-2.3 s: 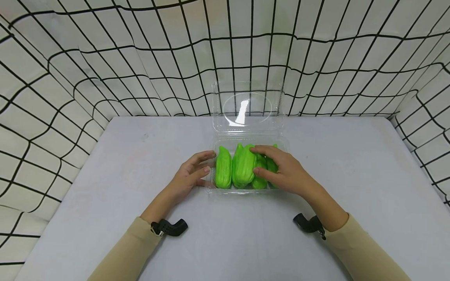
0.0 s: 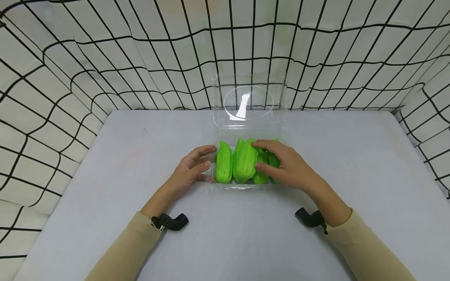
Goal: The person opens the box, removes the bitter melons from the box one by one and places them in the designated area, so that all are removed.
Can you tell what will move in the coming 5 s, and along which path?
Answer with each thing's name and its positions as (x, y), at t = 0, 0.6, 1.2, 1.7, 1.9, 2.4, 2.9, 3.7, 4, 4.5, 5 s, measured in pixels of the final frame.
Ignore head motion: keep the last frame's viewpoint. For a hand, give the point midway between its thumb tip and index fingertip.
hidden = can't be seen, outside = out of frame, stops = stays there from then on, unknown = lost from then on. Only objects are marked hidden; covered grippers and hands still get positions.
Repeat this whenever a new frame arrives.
green bitter melon: (247, 160) (247, 160) (250, 159) (249, 159) (249, 158) (253, 153) (287, 126) (304, 135) stops
right hand: (245, 156) (244, 157) (243, 158) (244, 156) (245, 156) (242, 161) (275, 137) (292, 141) (293, 144) (291, 143) (284, 134)

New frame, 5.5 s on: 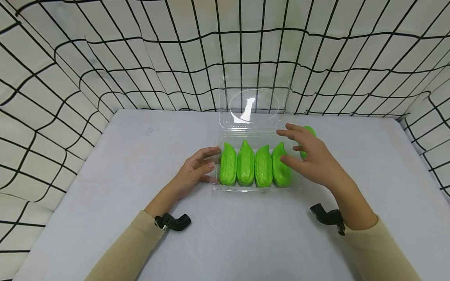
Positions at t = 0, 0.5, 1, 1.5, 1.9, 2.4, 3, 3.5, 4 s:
right hand: (271, 145) (258, 157) (249, 161) (256, 153) (258, 154) (252, 146) (259, 145) (270, 143) (269, 159)

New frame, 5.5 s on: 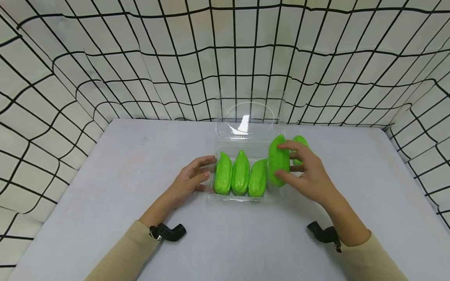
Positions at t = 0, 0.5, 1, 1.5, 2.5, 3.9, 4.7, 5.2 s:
green bitter melon: (279, 161) (303, 147) (326, 140) (328, 144) (322, 157) (325, 152) stops
right hand: (268, 159) (294, 143) (318, 134) (319, 137) (311, 149) (316, 144) (273, 153) (254, 167)

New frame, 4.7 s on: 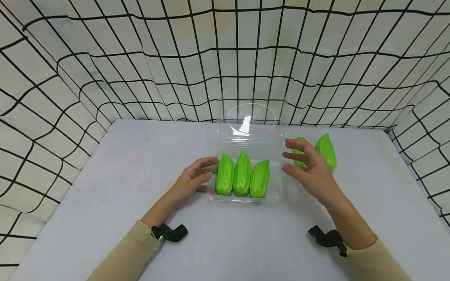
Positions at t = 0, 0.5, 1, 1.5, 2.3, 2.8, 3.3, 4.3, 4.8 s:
green bitter melon: (260, 179) (260, 179) (260, 179) (260, 178) (268, 163) (296, 146) (320, 140) (345, 145) (348, 151)
right hand: (275, 154) (256, 168) (246, 172) (244, 174) (253, 167) (280, 149) (305, 138) (331, 142) (334, 147)

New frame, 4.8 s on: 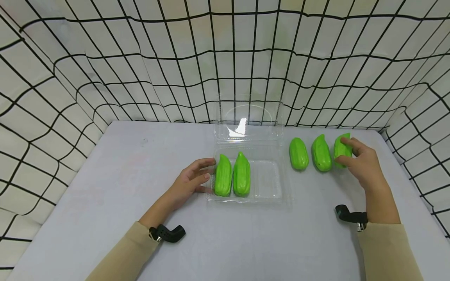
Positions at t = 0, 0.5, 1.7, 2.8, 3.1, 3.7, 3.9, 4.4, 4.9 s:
green bitter melon: (241, 175) (241, 175) (241, 175) (241, 175) (241, 175) (246, 173) (246, 172) (254, 162) (265, 157)
right hand: (329, 147) (329, 153) (300, 139) (241, 169) (231, 177) (231, 183) (232, 182) (242, 174) (253, 164)

